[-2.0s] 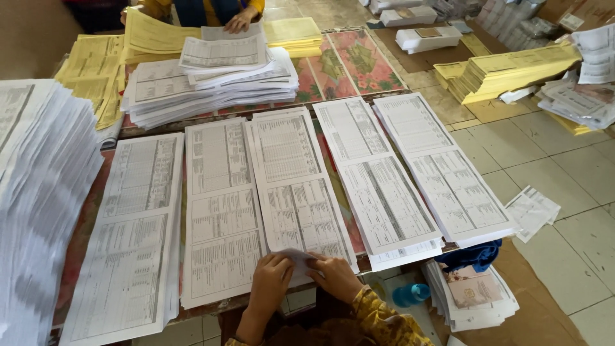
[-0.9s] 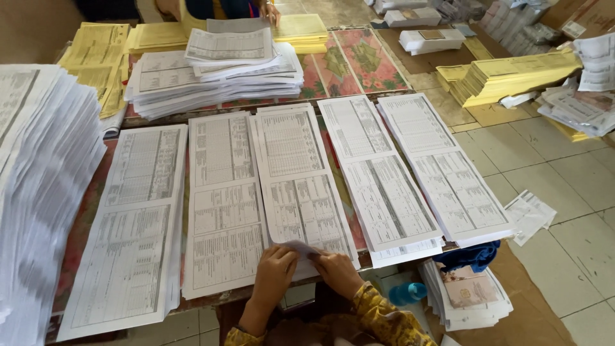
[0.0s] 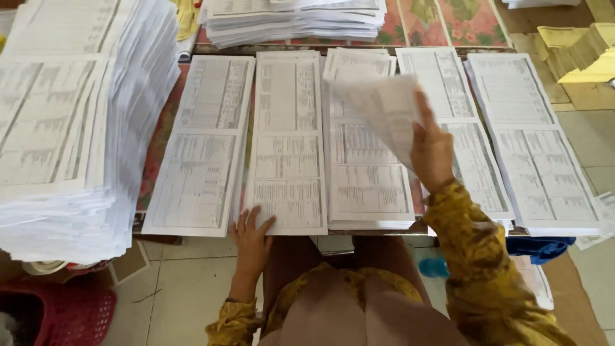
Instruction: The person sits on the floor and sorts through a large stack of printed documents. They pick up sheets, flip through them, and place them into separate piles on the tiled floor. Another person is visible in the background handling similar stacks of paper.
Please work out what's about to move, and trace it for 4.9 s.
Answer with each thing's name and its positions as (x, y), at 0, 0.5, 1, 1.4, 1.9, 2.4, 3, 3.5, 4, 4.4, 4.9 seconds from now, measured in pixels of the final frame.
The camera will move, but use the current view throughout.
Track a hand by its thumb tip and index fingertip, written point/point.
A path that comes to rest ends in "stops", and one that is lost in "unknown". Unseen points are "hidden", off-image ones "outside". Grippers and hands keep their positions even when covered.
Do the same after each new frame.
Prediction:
set of long printed forms: (373, 108) (284, 136) (327, 110) (340, 112) (348, 111) (352, 104) (352, 106) (285, 147) (287, 155) (279, 171) (283, 170)
left hand: (270, 237)/(274, 219) (266, 214)/(269, 210) (217, 241)/(206, 216) (194, 218)/(199, 209) (202, 205)/(203, 183) (224, 210)/(224, 193) (224, 207)/(228, 190) (255, 284)/(246, 245) (250, 256)/(255, 252) (249, 262)/(255, 248) (271, 256)/(255, 245)
right hand: (412, 131)/(411, 96) (280, 220)/(282, 211) (371, 119)/(374, 111) (386, 125)/(389, 114) (399, 125)/(402, 115) (403, 120)/(409, 108) (407, 121)/(411, 110) (298, 201)/(284, 188) (306, 227)/(286, 213) (275, 263)/(252, 243) (302, 260)/(287, 242)

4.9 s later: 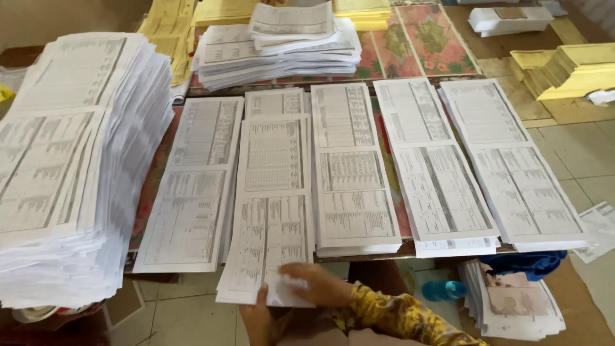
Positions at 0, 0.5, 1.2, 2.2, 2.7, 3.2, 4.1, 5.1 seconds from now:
set of long printed forms: (272, 200) (275, 192) (220, 199) (389, 194) (361, 210) (352, 228) (358, 206) (352, 234)
left hand: (263, 285)/(248, 275) (264, 275)/(260, 267) (177, 280)/(169, 278) (229, 220)/(225, 201) (242, 216)/(241, 211) (265, 221)/(245, 218) (231, 220)/(230, 213) (242, 247)/(251, 236)
right hand: (294, 287)/(278, 271) (364, 222)/(361, 217) (374, 216)/(368, 210) (529, 222)/(525, 217) (491, 215)/(492, 217) (461, 223)/(468, 213) (483, 218)/(487, 209) (471, 228)/(475, 215)

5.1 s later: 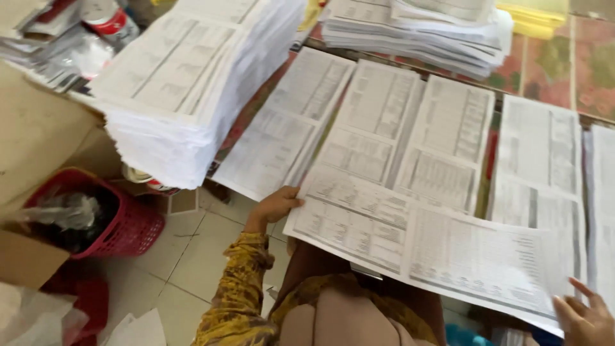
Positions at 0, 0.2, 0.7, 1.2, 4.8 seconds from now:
set of long printed forms: (413, 240) (431, 216) (211, 32) (200, 27) (348, 16)
left hand: (306, 202)/(315, 196) (292, 191)/(302, 186) (164, 128)/(167, 130) (157, 115)/(147, 99) unknown
right hand: (553, 298)/(564, 287) (583, 273)/(580, 257) (533, 271)/(530, 268) (532, 267)/(526, 265) (529, 268)/(533, 260)

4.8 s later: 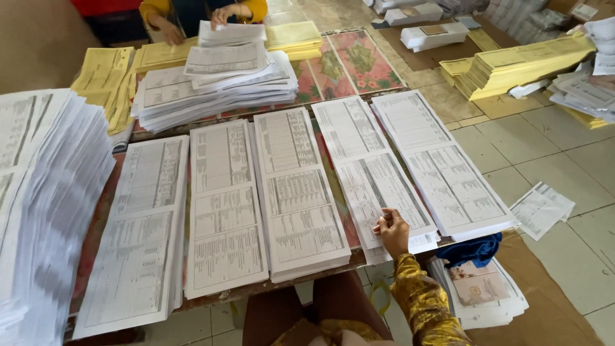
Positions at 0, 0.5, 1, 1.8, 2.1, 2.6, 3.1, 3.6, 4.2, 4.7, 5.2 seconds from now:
set of long printed forms: (437, 154) (437, 154) (437, 154) (422, 151) (370, 170) (349, 140) (310, 179) (253, 175) (230, 194) (239, 150) (197, 210)
right hand: (382, 218)/(381, 210) (383, 222)/(382, 214) (443, 216)/(441, 204) (432, 209)/(444, 203) (376, 252)/(376, 240) (373, 196)/(357, 191) (334, 231)/(329, 230) (242, 263)/(235, 261) (264, 198)/(271, 204) (279, 136)/(256, 108) (222, 283)/(190, 273)

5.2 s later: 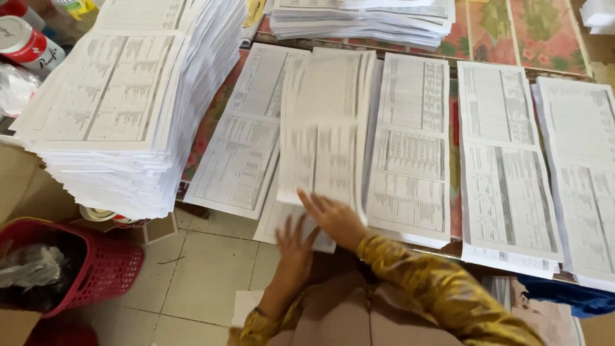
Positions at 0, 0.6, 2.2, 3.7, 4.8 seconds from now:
set of long printed forms: (325, 135) (323, 152) (377, 210) (390, 215) (395, 210)
left hand: (305, 249)/(319, 224) (286, 231)/(299, 223) (248, 218)/(245, 219) (304, 182)/(293, 181) (274, 191)/(281, 186)
right hand: (320, 212)/(301, 192) (299, 233)/(292, 215) (523, 230)/(509, 232) (512, 224)/(522, 212) (546, 236)/(537, 230)

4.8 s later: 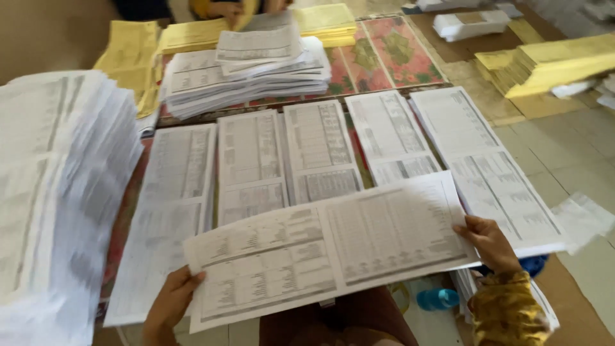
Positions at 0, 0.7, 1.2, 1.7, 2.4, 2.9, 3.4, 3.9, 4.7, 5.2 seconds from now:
set of long printed forms: (327, 248) (63, 177) (12, 184) hidden hidden hidden hidden hidden hidden hidden
long printed form sheet: (478, 161) (478, 161) (478, 161) (478, 161) (491, 166) (444, 179) (453, 163) (495, 164) (478, 162) (481, 164)
left hand: (203, 272)/(212, 262) outside/(8, 338) outside unknown
right hand: (455, 226)/(449, 223) (425, 219)/(421, 217) (429, 220)/(424, 218) (415, 220)/(418, 211) (541, 230)/(539, 231) (434, 260)/(426, 245) (496, 236)/(485, 224) (504, 238)/(492, 223) (497, 248)/(490, 237) (496, 248)/(493, 238)

